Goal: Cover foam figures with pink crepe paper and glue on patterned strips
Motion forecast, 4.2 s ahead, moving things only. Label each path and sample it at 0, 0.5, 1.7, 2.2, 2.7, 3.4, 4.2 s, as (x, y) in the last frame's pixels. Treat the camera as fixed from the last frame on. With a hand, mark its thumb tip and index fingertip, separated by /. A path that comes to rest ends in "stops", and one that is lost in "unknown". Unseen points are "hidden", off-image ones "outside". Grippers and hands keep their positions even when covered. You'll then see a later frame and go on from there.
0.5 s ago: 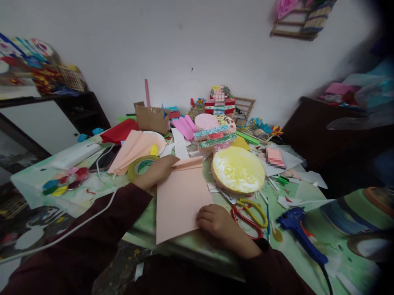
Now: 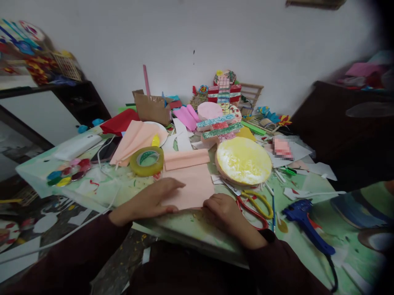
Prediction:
left hand: (177, 205)/(185, 184) (171, 189)/(167, 196) (170, 194)/(160, 174) (166, 193)/(158, 175) (167, 194)/(161, 178) (166, 193)/(161, 179) (167, 193)/(164, 184)
right hand: (206, 206)/(205, 210) (208, 189)/(210, 186) (206, 187)/(211, 189) stops

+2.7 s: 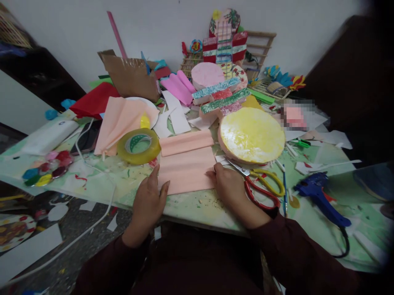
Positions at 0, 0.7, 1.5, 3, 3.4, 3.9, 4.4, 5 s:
red and yellow handled scissors: (257, 181) (257, 181) (257, 181) (257, 181) (257, 181) (253, 177) (252, 188) (250, 194)
left hand: (167, 182)/(158, 165) (166, 182)/(159, 167) (167, 181)/(163, 171) (195, 186)/(195, 169) (195, 186)/(194, 168) (208, 177)/(200, 173) (208, 175)/(205, 174) (207, 173)/(205, 175)
right hand: (210, 172)/(216, 174) (211, 171)/(218, 172) (212, 171)/(218, 173) (195, 205)/(199, 174) (237, 192)/(237, 175) (253, 184)/(263, 178) (253, 196)/(249, 181) (246, 210)/(243, 183)

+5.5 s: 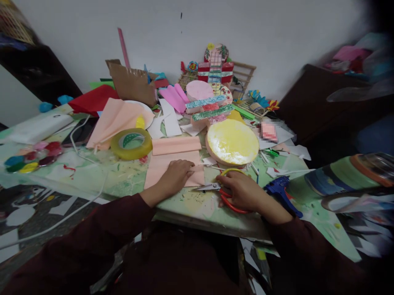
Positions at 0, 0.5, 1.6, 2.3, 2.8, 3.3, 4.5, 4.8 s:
red and yellow handled scissors: (223, 191) (224, 190) (225, 189) (225, 189) (220, 189) hidden (211, 189) (213, 190)
left hand: (192, 171)/(194, 168) (193, 169)/(191, 174) (192, 170)/(191, 172) (192, 171)/(191, 173) (193, 171)/(191, 172) (192, 171)/(192, 170) (188, 170)/(188, 173) (188, 169)/(186, 173)

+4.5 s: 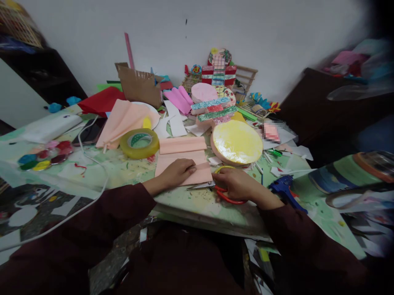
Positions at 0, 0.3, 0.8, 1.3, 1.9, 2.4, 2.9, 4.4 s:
red and yellow handled scissors: (218, 188) (219, 189) (240, 182) (231, 184) (215, 188) (215, 188) (214, 190) (196, 191)
left hand: (196, 169)/(194, 172) (196, 168)/(193, 172) (195, 166)/(191, 170) (195, 165)/(191, 171) (195, 167)/(193, 170) (189, 169)/(189, 165) stops
right hand: (218, 193)/(215, 184) (221, 194)/(214, 184) (240, 186)/(231, 171) (232, 188)/(222, 172) (214, 195)/(216, 185) (215, 193)/(216, 187) (217, 194)/(210, 187) (199, 195)/(188, 183)

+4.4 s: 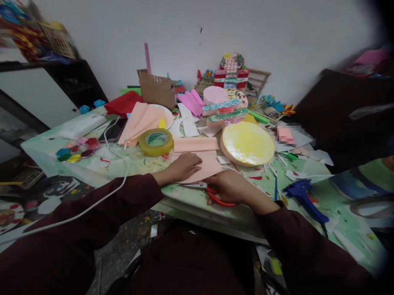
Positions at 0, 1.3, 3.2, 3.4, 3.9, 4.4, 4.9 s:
peach-pink crepe paper sheet: (196, 159) (197, 158) hidden (149, 125) stops
peach-pink crepe paper strip: hidden hidden (208, 153) (207, 158) (218, 157) (219, 154) (224, 152)
red and yellow handled scissors: (210, 188) (214, 197) (273, 190) stops
right hand: (212, 193)/(201, 181) (215, 198)/(208, 186) (234, 159)/(229, 158) (234, 159)/(228, 157) (248, 149)/(246, 141) (229, 146)/(231, 144) (235, 145)/(236, 152)

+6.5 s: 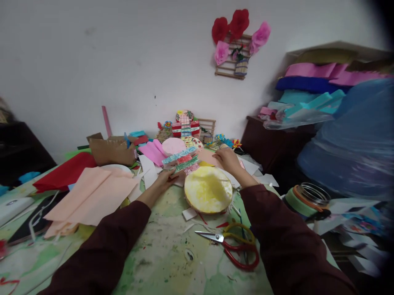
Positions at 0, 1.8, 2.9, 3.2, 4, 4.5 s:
peach-pink crepe paper strip: (208, 157) (199, 187) (198, 194) (200, 193) (200, 193) (200, 189)
foam figure with yellow round body and patterned strips: (197, 175) (178, 201) (177, 208) (179, 207) stops
left hand: (174, 165)/(176, 165) (170, 179)/(172, 182) (195, 189)/(200, 182) stops
right hand: (213, 156)/(217, 160) (203, 182)/(204, 176) (205, 189)/(202, 177) (208, 188)/(208, 188) (204, 187)/(205, 187) (210, 183)/(208, 183)

